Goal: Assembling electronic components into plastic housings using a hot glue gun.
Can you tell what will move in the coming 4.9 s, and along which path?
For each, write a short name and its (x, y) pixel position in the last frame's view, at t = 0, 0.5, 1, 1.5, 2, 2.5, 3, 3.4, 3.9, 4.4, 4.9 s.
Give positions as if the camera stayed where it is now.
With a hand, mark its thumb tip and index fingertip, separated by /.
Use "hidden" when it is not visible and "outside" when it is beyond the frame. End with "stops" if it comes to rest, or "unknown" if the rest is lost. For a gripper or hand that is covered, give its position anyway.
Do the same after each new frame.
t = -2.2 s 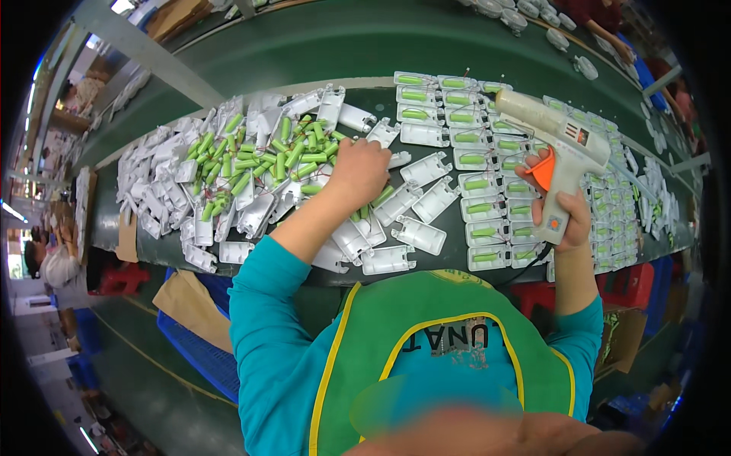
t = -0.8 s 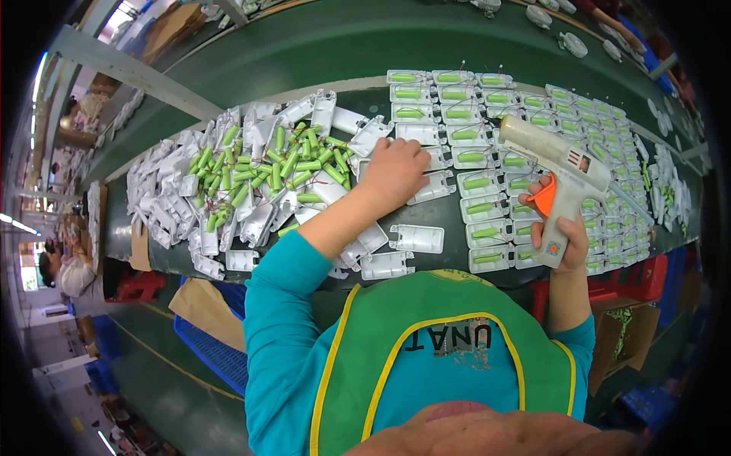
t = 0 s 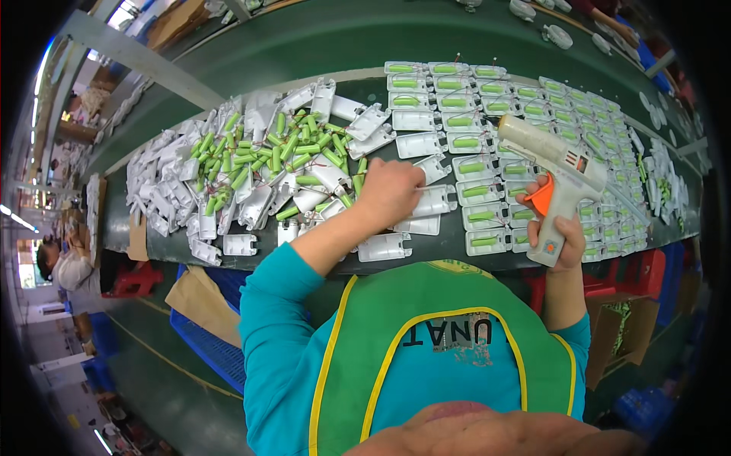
hot glue gun: (564, 166) (565, 173) (559, 169) (557, 169) (568, 178) (566, 180) (565, 182) (565, 184) (570, 186) (562, 182) (554, 141)
white plastic housing: (432, 202) (432, 194) (432, 189) (430, 187) stops
white plastic housing: (417, 223) (417, 223) (417, 223) (417, 223) (417, 223) (414, 214) (442, 240) (445, 242) (442, 240) (436, 236) (436, 236)
white plastic housing: (384, 247) (384, 247) (384, 247) (384, 247) (388, 250) (403, 243) (402, 235) (414, 215) (432, 213) (438, 211) (432, 211)
left hand: (418, 190)/(416, 187) (420, 191)/(424, 178) (421, 182)/(426, 168) (424, 178)/(430, 168) (398, 268)/(406, 239) (418, 257)/(423, 231) (421, 262)/(436, 245) (436, 237)/(434, 211) (423, 230)/(435, 222) (425, 217)/(438, 205) (388, 170)/(397, 158)
right hand: (560, 218)/(543, 176) (562, 222)/(544, 181) (557, 220)/(539, 179) (554, 220)/(536, 180) (565, 232)/(546, 189) unknown

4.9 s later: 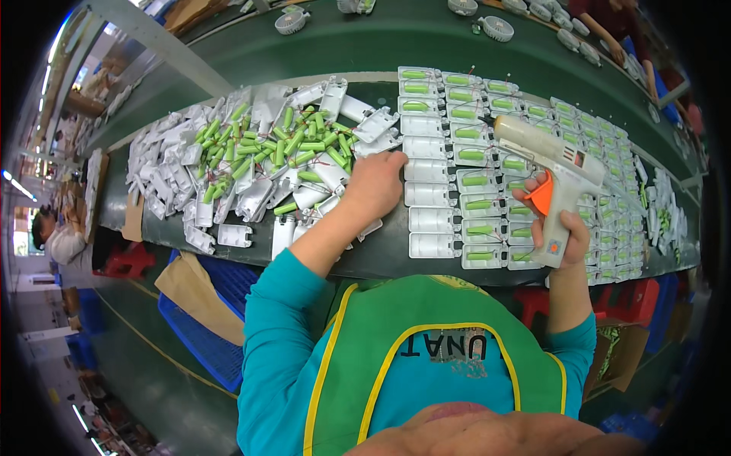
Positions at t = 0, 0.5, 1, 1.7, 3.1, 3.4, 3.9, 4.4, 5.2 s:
hot glue gun: (561, 162) (528, 131) (537, 139) (566, 180) (560, 182) (547, 164) (509, 133) (493, 130) (491, 134)
white plastic housing: (378, 144) (378, 144) (378, 144) (409, 228) (434, 269) stops
white plastic housing: (376, 124) (380, 121) (374, 143) stops
green battery with wires: hidden hidden hidden hidden (374, 176) (388, 181) (421, 125) stops
left hand: (393, 175)/(402, 163) (378, 144)/(371, 133) (358, 136)/(356, 133) (387, 236)/(386, 234) (385, 186)/(378, 179) (388, 184)/(382, 176) (422, 129)/(418, 121) (420, 129)/(419, 124) (416, 124)/(417, 120)
right hand: (567, 210)/(540, 174) (540, 166)/(509, 149) (546, 175)/(518, 155) (571, 223)/(545, 189) (560, 231)/(539, 193) (549, 209)/(526, 179) (509, 165)/(494, 152) (490, 156)/(478, 156) (489, 159)/(480, 161)

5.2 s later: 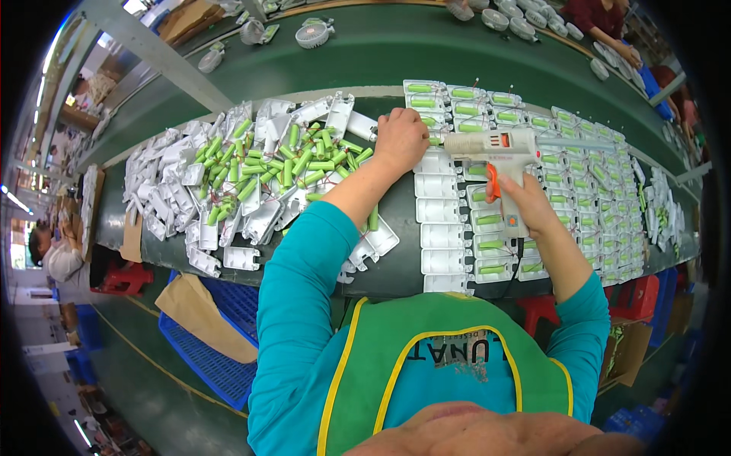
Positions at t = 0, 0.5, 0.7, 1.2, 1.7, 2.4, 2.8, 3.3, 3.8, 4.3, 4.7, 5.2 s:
hot glue gun: (500, 149) (502, 156) (496, 160) (496, 168) (506, 170) (506, 170) (506, 170) (513, 172) (504, 191) (497, 193) (506, 193) (523, 192)
green battery with wires: hidden hidden hidden (373, 227) (416, 173) (435, 162) stops
green battery with wires: hidden hidden hidden hidden hidden hidden hidden hidden (392, 168) (401, 198) (404, 199) (437, 186)
left hand: (424, 139)/(424, 135) (383, 213)/(367, 197) (381, 210)/(373, 197) (368, 216)/(374, 215) (404, 164)/(402, 161) (425, 163)/(423, 159) (427, 162)/(424, 160) (342, 150)/(352, 147) (386, 151)/(387, 144) (402, 199)/(401, 192) (400, 206)/(406, 193) (428, 187)/(431, 177)
right hand: (500, 175)/(489, 176) (511, 183)/(491, 177) (503, 190)/(485, 185) (493, 200)/(490, 202) (510, 199)/(494, 191) (505, 200)/(492, 197) (506, 199)/(494, 197) (520, 205)/(500, 192) (507, 228)/(492, 213) (494, 232)/(490, 222) (511, 227)/(496, 216) (525, 226)/(510, 210)

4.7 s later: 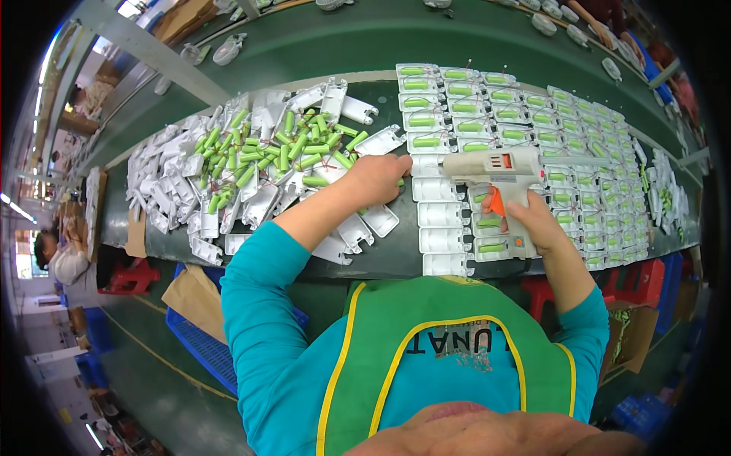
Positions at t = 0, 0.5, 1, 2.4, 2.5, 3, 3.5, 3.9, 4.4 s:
hot glue gun: (501, 169) (518, 166) (508, 167) (510, 177) (514, 176) (496, 193) (502, 198) (515, 200) (511, 206)
green battery with wires: (400, 180) (432, 165) stops
green battery with wires: hidden hidden hidden hidden hidden (380, 154) (349, 140) (433, 187) (434, 184)
left hand: (396, 188)/(401, 175) (424, 167)/(426, 157) (429, 167)/(428, 160) (399, 152)/(394, 149) (373, 170)/(363, 165) (383, 164)/(377, 157) (347, 145)/(345, 138) (424, 190)/(428, 183) (426, 188)/(426, 182)
right hand: (507, 202)/(492, 193) (522, 200)/(506, 185) (511, 201)/(496, 193) (510, 213)/(497, 203) (522, 211)/(501, 195) (500, 231)/(487, 217) (501, 237)/(498, 221) (521, 238)/(507, 219) (511, 245)/(500, 227)

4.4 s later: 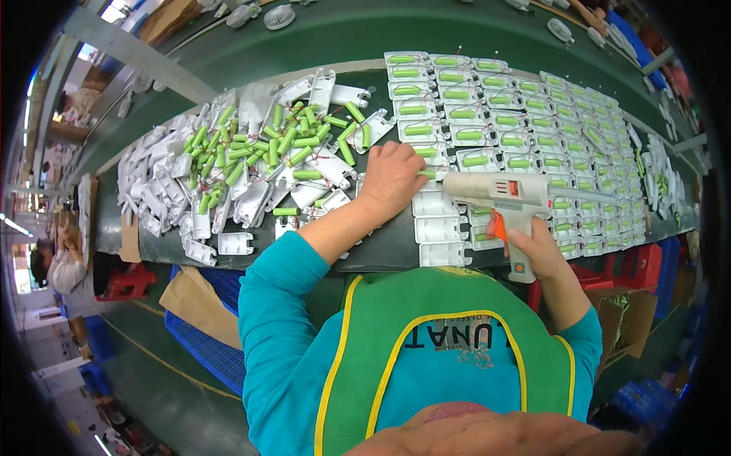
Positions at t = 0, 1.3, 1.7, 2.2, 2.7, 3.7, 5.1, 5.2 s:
hot glue gun: (507, 194) (511, 184) (506, 183) (509, 191) (505, 208) (512, 220) (527, 215) (527, 214)
left hand: (419, 178)/(419, 171) (427, 180)/(424, 174) (428, 180)/(425, 174) (423, 170)/(421, 164) (372, 141)/(358, 133) (428, 205)/(424, 198) (352, 143)/(355, 136) (345, 136)/(349, 130)
right hand: (509, 233)/(497, 215) (513, 220)/(501, 207) (506, 218)/(496, 208) (510, 230)/(502, 217) (511, 249)/(495, 224) (515, 261)/(502, 237) (535, 254)/(513, 231) (534, 255)/(511, 231)

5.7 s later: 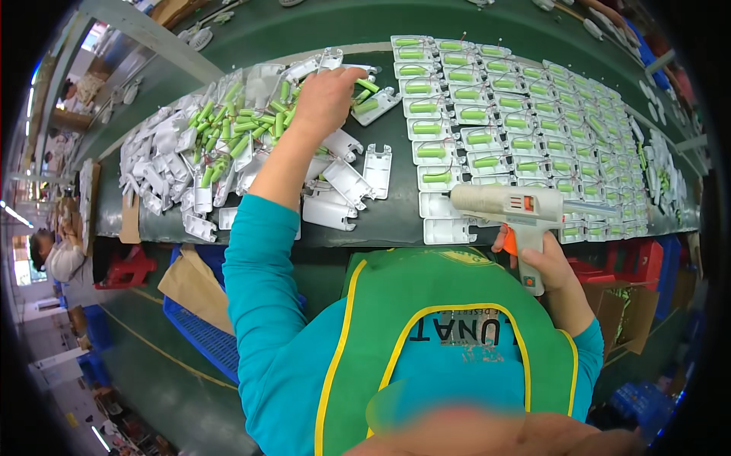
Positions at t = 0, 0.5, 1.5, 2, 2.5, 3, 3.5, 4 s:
green battery with wires: (365, 107) (378, 121) (403, 152) (397, 150) (398, 136) (445, 203) stops
left hand: (354, 85)/(361, 81) (368, 107)/(370, 101) (402, 141)/(412, 138) (388, 140)/(406, 142) (393, 144)/(395, 136) (436, 209)/(437, 198) stops
right hand: (527, 250)/(506, 225) (519, 256)/(503, 228) (526, 259)/(509, 230) (522, 258)/(507, 226) (518, 261)/(507, 235) (531, 261)/(516, 234) (526, 256)/(513, 225) (520, 265)/(513, 237)

